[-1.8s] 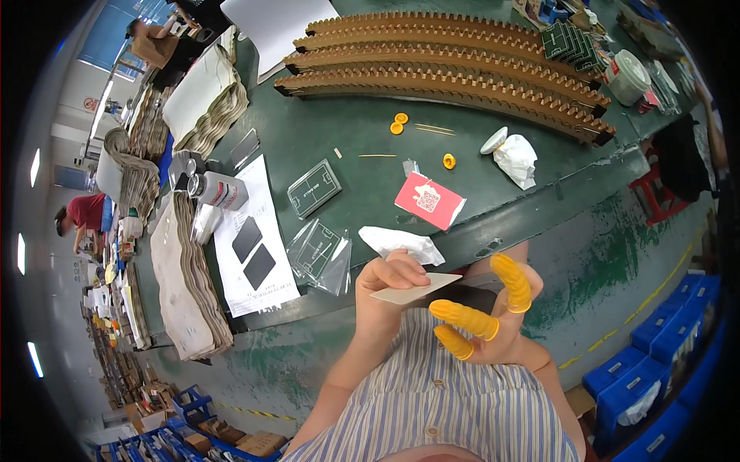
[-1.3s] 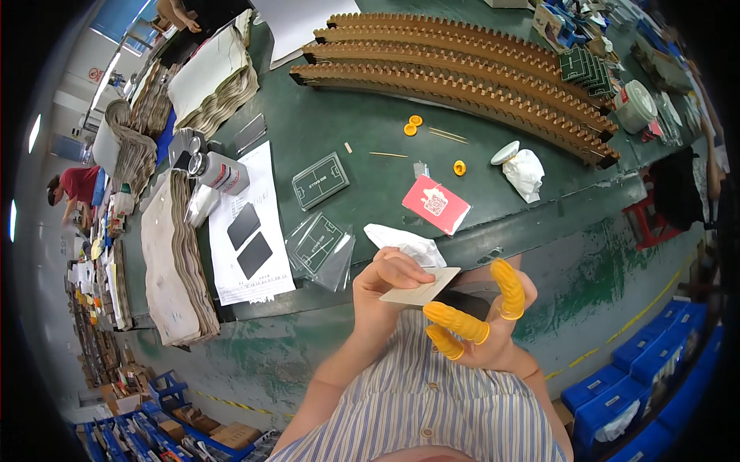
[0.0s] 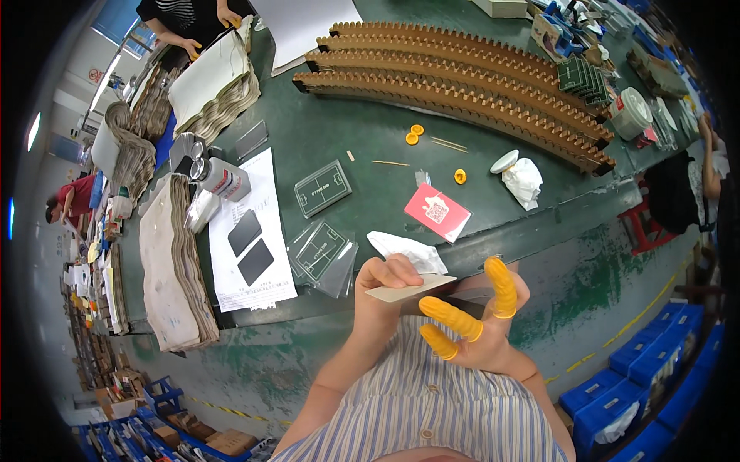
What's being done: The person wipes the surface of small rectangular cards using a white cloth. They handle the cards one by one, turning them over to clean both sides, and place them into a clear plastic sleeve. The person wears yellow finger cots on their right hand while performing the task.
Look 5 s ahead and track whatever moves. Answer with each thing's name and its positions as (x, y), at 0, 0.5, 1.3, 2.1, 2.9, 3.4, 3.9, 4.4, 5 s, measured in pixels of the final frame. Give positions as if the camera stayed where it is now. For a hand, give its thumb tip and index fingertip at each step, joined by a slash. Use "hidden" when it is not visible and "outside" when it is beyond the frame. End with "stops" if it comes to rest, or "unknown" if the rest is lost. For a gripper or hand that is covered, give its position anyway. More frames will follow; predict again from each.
green and cream soccer field card: (409, 288) (401, 290) (393, 290) (435, 304) (437, 296) (413, 294) (405, 291) (402, 289) (377, 276)
left hand: (409, 288)/(395, 288) (393, 289)/(383, 289) (388, 292)/(376, 284) (423, 303)/(428, 290) (424, 299)/(426, 292) (414, 293)/(402, 294) (406, 289)/(397, 281) (401, 284)/(400, 265) (363, 272)/(371, 269)
right hand: (426, 325)/(430, 301) (416, 321)/(412, 299) (424, 324)/(463, 263) (443, 314)/(449, 294) (437, 323)/(436, 304) (447, 317)/(449, 294) (419, 325)/(423, 280) (403, 319)/(400, 278) (410, 326)/(408, 294)

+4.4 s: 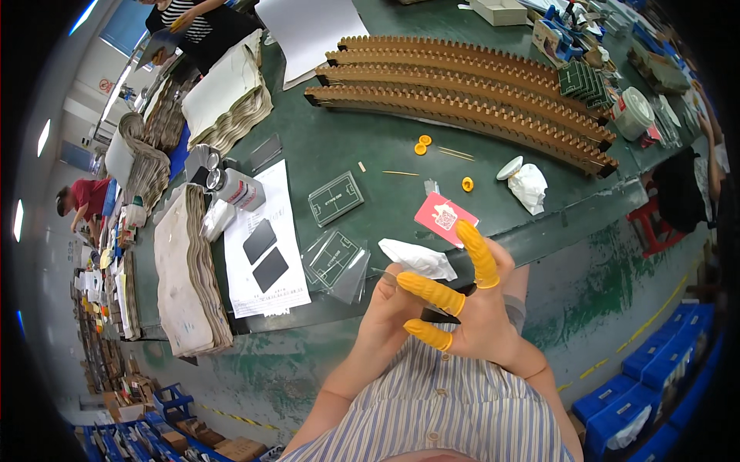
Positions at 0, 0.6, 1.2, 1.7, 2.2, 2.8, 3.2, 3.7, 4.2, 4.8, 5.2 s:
green and cream soccer field card: (412, 293) (387, 281) (378, 279) (398, 292) (396, 289) (355, 282) (342, 276) (336, 281) (332, 285) (330, 289) (329, 292)
white wiping cloth: (419, 258) (419, 258) (419, 258) (419, 258) (419, 258) (404, 254) (424, 285) (405, 276) (417, 270) (381, 255) (374, 258)
left hand: (410, 288)/(410, 270) (374, 276)/(381, 274) (381, 270)/(373, 271) (402, 283)/(402, 262) (396, 282)/(391, 272) (356, 277)/(345, 271) (345, 281)/(336, 270) (336, 281)/(331, 273) (333, 283)/(330, 277) (331, 290)/(326, 284) (332, 295)/(324, 287)
right hand: (412, 321)/(409, 282) (419, 328)/(417, 297) (438, 329)/(449, 295) (537, 297)/(545, 242) (484, 243)/(496, 213) (407, 267)/(409, 249) (418, 278)/(425, 267) (406, 256)/(402, 246) (418, 233)/(410, 236) (390, 264)/(363, 262) (385, 268)/(357, 264)

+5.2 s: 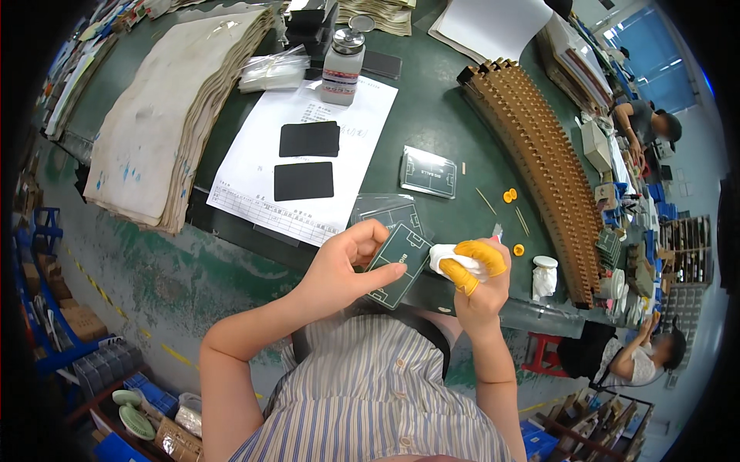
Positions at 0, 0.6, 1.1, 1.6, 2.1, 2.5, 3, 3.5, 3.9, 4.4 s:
green and cream soccer field card: (397, 266) (403, 264) (408, 260) (413, 248) (434, 255) (437, 247) (440, 246) (441, 254) (444, 261) (446, 269)
white wiping cloth: (450, 260) (433, 290) (415, 317) (460, 308) (458, 320) (435, 302) (438, 331) (499, 319) (484, 322) (470, 310)
left hand: (401, 272)/(393, 257) (404, 268)/(394, 254) (412, 264)/(399, 251) (417, 245)/(411, 235) (437, 251)/(432, 244) (438, 248)/(440, 235) (442, 255)/(437, 230) (445, 267)/(440, 233) (449, 273)/(440, 242) (448, 283)/(442, 243)
right hand: (451, 274)/(444, 259) (426, 304)/(426, 293) (416, 325)/(413, 322) (468, 314)/(460, 287) (478, 302)/(472, 302) (457, 314)/(450, 295) (462, 327)/(441, 314) (499, 334)/(514, 318) (477, 317)/(493, 310) (463, 314)/(470, 308)

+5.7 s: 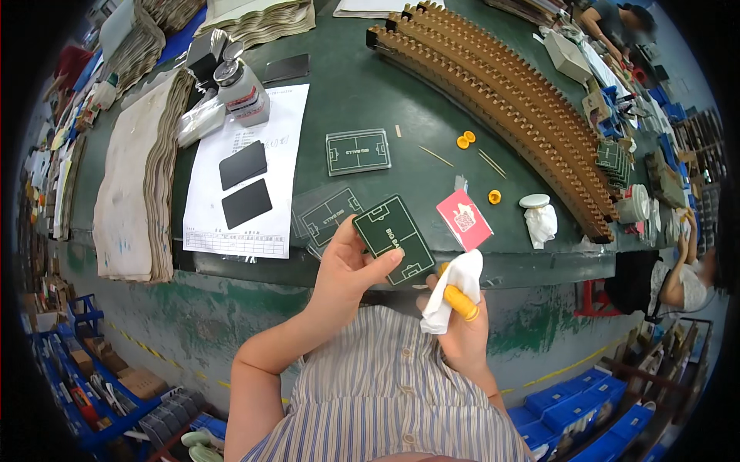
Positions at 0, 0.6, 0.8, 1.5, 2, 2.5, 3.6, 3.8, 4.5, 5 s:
green and cream soccer field card: (393, 240) (408, 263) (400, 265) (412, 300) (409, 299) (405, 281) (415, 268) (416, 268) (405, 273) (395, 275)
white wiping cloth: (454, 289) (492, 283) (499, 284) (464, 293) (467, 286) (476, 309) (432, 314) (435, 313) (479, 305) (462, 288)
left hand: (397, 253)/(387, 222) (400, 272)/(395, 232) (394, 266)/(387, 227) (415, 299)/(413, 253) (412, 299)/(410, 254) (411, 274)/(406, 234) (417, 267)/(408, 224) (420, 267)/(410, 224) (410, 268)/(399, 220) (399, 270)/(387, 221)
right hand: (456, 292)/(451, 269) (492, 286)/(487, 261) (491, 292)/(488, 273) (455, 293)/(466, 280) (458, 285)/(465, 275) (462, 303)/(476, 290) (433, 339)/(435, 324) (435, 338)/(437, 321) (469, 309)/(485, 295) (457, 283)/(469, 269)

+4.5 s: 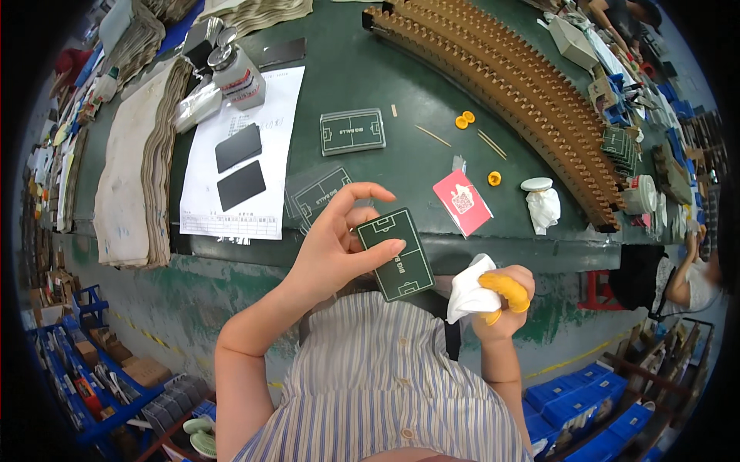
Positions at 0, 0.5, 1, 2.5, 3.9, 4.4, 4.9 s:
green and cream soccer field card: (395, 254) (385, 257) (370, 245) (399, 260) (403, 256) (397, 248) (351, 232)
white wiping cloth: (472, 290) (453, 271) (427, 232) (427, 232) (427, 232) (427, 232) (408, 230)
left hand: (400, 249)/(390, 199) (388, 250)/(378, 200) (374, 242)/(358, 197) (397, 270)/(368, 203) (384, 254)/(380, 210) (378, 255)/(368, 207) (334, 238)/(321, 201)
right hand: (465, 295)/(482, 280) (453, 267)/(465, 252) (432, 293)/(485, 231) (426, 277)/(464, 211) (461, 267)/(509, 242) (462, 256)/(493, 227) (420, 247)/(435, 226)

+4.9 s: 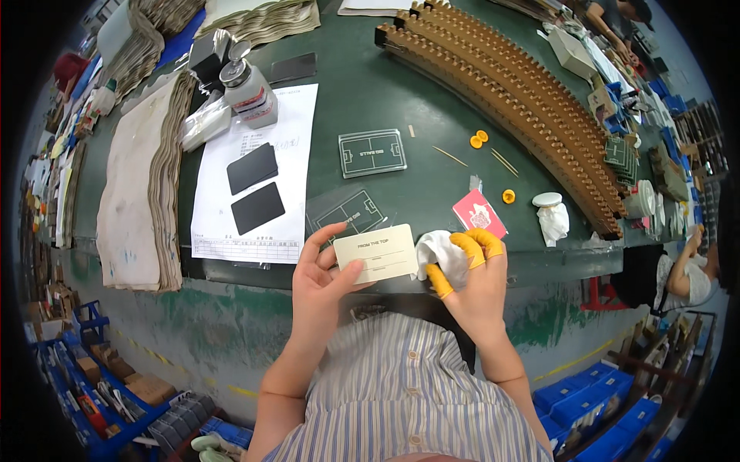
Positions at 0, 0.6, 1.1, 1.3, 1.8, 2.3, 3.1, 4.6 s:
green and cream soccer field card: (376, 255) (387, 277) (409, 293) (414, 298) (413, 302) (414, 295) (417, 279) (446, 278)
white wiping cloth: (441, 255) (453, 271) (473, 279) (444, 287) (425, 289) (474, 284) (519, 264) (483, 315)
left hand: (360, 263)/(343, 226) (370, 283)/(363, 251) (393, 296)/(386, 258) (403, 305)/(395, 257) (407, 307)/(391, 250) (402, 297)/(387, 247) (414, 285)/(413, 260) (455, 286)/(439, 238)
right hand: (440, 266)/(455, 245) (477, 266)/(462, 260) (470, 276)/(473, 270) (456, 293)/(451, 278) (443, 300)/(433, 287) (469, 295)/(470, 289) (501, 274)/(501, 250) (479, 327)/(483, 322)

